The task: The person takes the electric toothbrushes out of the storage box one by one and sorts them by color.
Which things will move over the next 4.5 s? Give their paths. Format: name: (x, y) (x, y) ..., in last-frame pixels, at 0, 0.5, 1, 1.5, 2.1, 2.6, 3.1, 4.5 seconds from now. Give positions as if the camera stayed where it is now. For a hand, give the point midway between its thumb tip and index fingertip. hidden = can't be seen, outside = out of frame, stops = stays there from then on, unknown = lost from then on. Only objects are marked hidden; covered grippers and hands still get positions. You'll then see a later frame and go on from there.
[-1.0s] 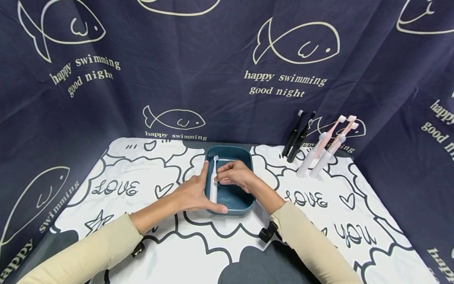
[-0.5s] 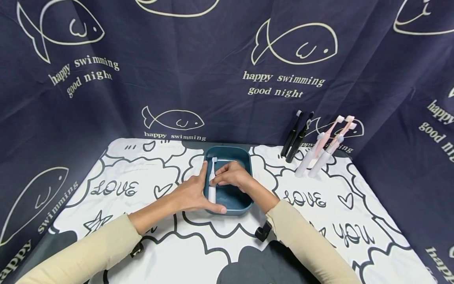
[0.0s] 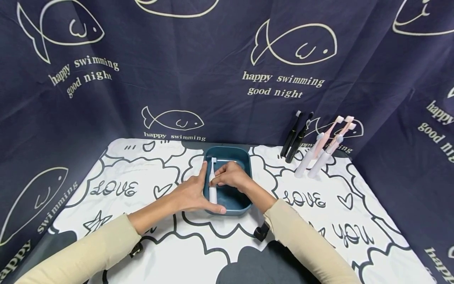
white electric toothbrush: (213, 183) (217, 181) (223, 173) (230, 164) (253, 153) (277, 152) (299, 156) (322, 167)
right hand: (216, 182) (220, 176) (226, 167) (235, 162) (261, 153) (283, 154) (306, 157) (329, 166)

